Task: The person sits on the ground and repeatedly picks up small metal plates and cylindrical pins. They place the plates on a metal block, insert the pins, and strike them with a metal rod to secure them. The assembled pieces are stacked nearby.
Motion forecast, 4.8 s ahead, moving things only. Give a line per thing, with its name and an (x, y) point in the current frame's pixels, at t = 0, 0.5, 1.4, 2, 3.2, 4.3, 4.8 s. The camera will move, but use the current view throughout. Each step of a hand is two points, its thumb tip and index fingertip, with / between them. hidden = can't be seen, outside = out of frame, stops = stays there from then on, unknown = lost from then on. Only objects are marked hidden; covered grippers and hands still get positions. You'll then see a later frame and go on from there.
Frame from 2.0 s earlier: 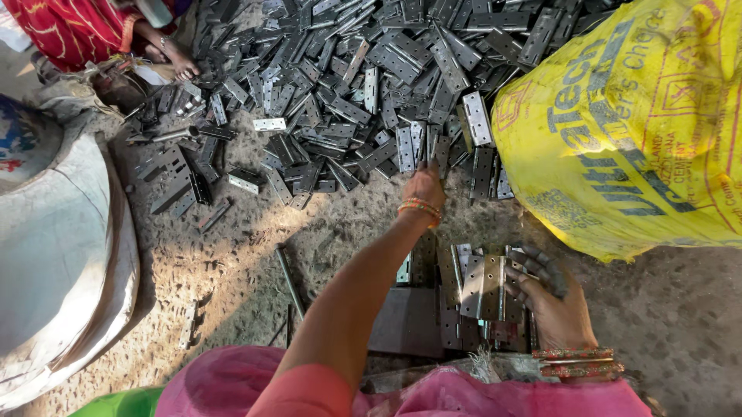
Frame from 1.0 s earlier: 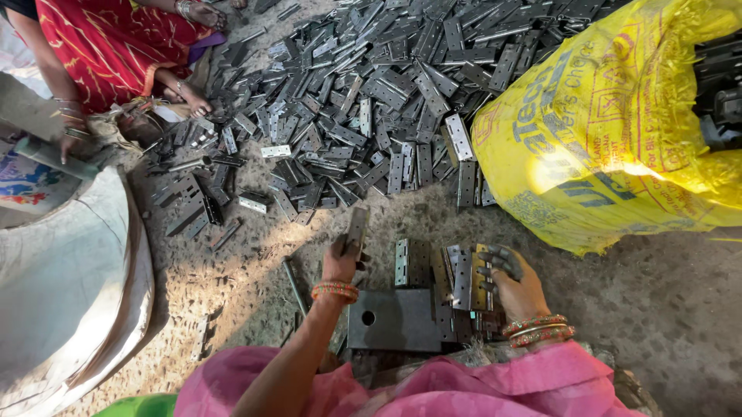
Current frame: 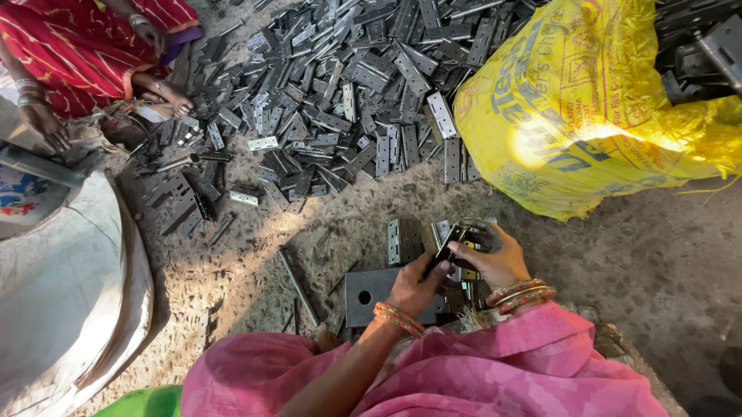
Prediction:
steel hinge: (448, 249) (430, 259) (385, 252) hidden (408, 237) stops
steel hinge: hidden hidden hidden (434, 173) (320, 212) hidden hidden
left hand: (446, 266)/(447, 255) (404, 254)/(406, 252) (374, 236)/(373, 226) (448, 186)/(435, 169) (323, 242)/(313, 224) (439, 268)/(437, 252) unknown
right hand: (454, 245)/(463, 228) (446, 254)/(449, 229) (476, 252)/(467, 230) (489, 241)/(483, 221) (474, 250)/(466, 234) (432, 237)/(447, 227) (426, 245)/(441, 233)

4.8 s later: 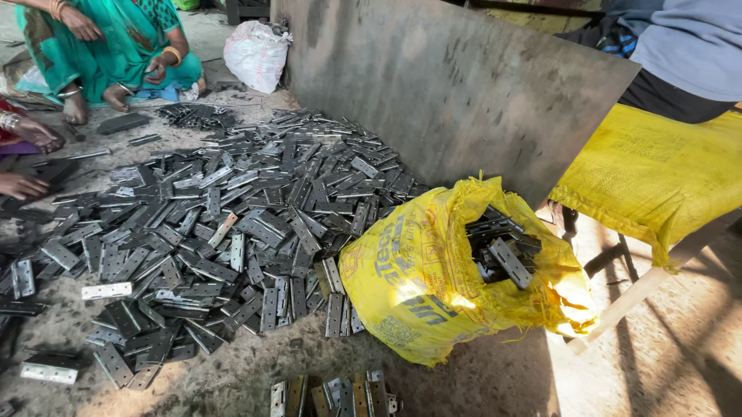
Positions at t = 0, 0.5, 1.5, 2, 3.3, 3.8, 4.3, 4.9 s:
metal striking rod: outside outside outside outside outside (209, 395) outside outside
right hand: (319, 411)/(332, 393) (336, 404)/(347, 384) outside outside outside outside outside outside

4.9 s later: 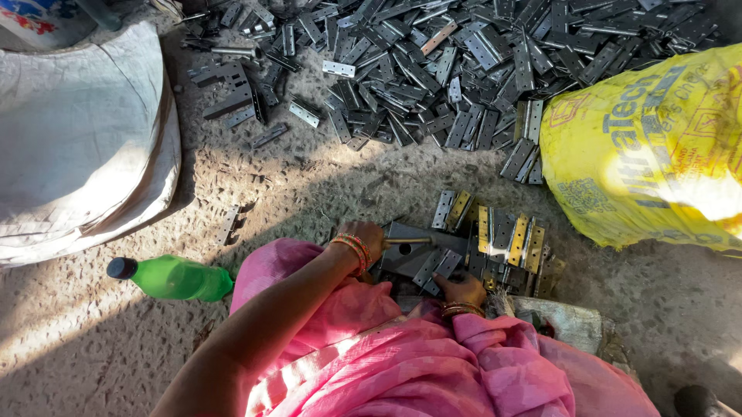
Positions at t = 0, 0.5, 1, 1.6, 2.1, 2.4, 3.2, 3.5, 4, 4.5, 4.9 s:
metal striking rod: (403, 241) (436, 194) (452, 217) (455, 211) (455, 232) (463, 217) (431, 250) (438, 234) (448, 245) (412, 218) (341, 212)
steel hinge: (437, 270) (448, 244) (454, 247) (454, 249) (456, 254) (456, 252) (460, 249) (458, 251) (459, 255) (457, 245) (495, 236)
left hand: (390, 248)/(376, 248) (405, 222)/(398, 214) (424, 250)/(420, 240) (429, 247)/(425, 240) (435, 255)/(427, 248) (431, 253)/(425, 244) (415, 262)/(406, 257) (420, 255)/(411, 250) (428, 261)/(418, 251) (405, 229)/(400, 233) (367, 238)/(362, 239)
right hand: (436, 277)/(453, 276) (446, 250)/(456, 239) (450, 251)/(459, 244) (451, 253)/(459, 247) (451, 254)/(459, 250) (450, 255)/(457, 250) (455, 251)/(474, 249) (451, 254)/(461, 251) (447, 252)/(458, 252) (453, 252)/(465, 251) (501, 238)/(505, 240)

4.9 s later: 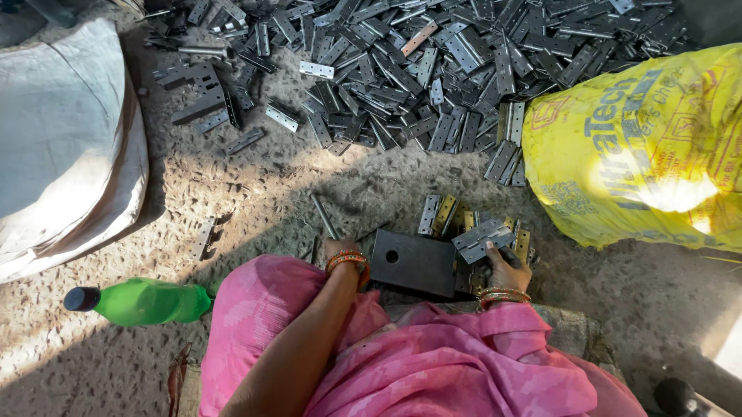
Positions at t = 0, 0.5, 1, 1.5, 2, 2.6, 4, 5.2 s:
metal striking rod: (325, 220) (347, 213) (344, 227) stops
steel hinge: hidden hidden hidden hidden hidden hidden (385, 160) (478, 251)
left hand: (353, 246)/(348, 247) (367, 232)/(358, 229) (555, 344)/(551, 313) unknown
right hand: (488, 243)/(492, 244) (484, 216)/(490, 212) outside outside (667, 276)/(665, 266) (521, 255)/(521, 256) (477, 243)/(471, 240) (489, 251)/(486, 242)

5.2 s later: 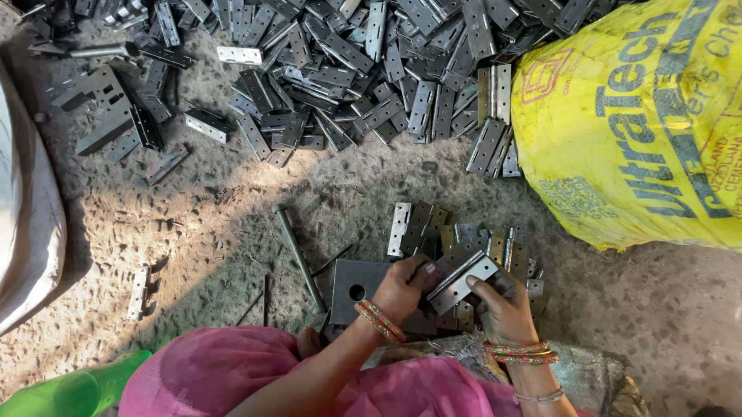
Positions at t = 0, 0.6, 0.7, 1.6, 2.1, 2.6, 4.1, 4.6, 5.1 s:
steel hinge: (460, 281) (487, 264) (484, 264) (476, 253) stops
steel hinge: (384, 114) (384, 114) (384, 114) (377, 125) (362, 197) (403, 263) (450, 274) (423, 222) (429, 230)
left hand: (429, 268)/(434, 267) (431, 262)/(432, 251) (427, 260)/(426, 250) (376, 158)/(378, 123) (351, 211)/(352, 204) (388, 284)/(377, 256) (429, 267)/(433, 264) (413, 262)/(416, 235) (372, 142)/(380, 116)
right hand: (474, 282)/(470, 268) (505, 265)/(517, 244) (510, 266)/(519, 247) (509, 258)/(513, 244) (524, 256)/(523, 239) (490, 259)/(487, 243) (470, 282)/(471, 248) (486, 268)/(487, 246) (485, 265)/(486, 243)

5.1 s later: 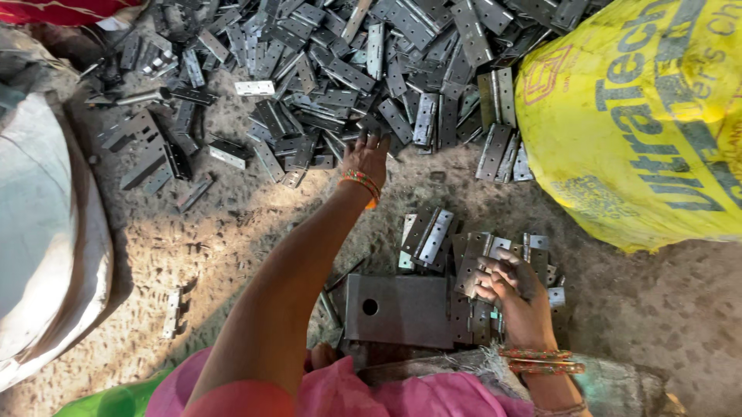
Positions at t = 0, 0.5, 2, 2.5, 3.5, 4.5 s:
steel hinge: (377, 129) (366, 127) (478, 280) (482, 280) (420, 237) hidden
left hand: (379, 157)/(386, 131) (374, 146)/(380, 131) (459, 301)/(458, 283) (464, 300)/(464, 293) (421, 262)/(415, 246) (473, 168)/(459, 147)
right hand: (497, 274)/(498, 251) (497, 273)/(498, 249) (478, 279)/(489, 255) (489, 281)/(492, 256) (495, 272)/(503, 243) (513, 269)/(515, 247)

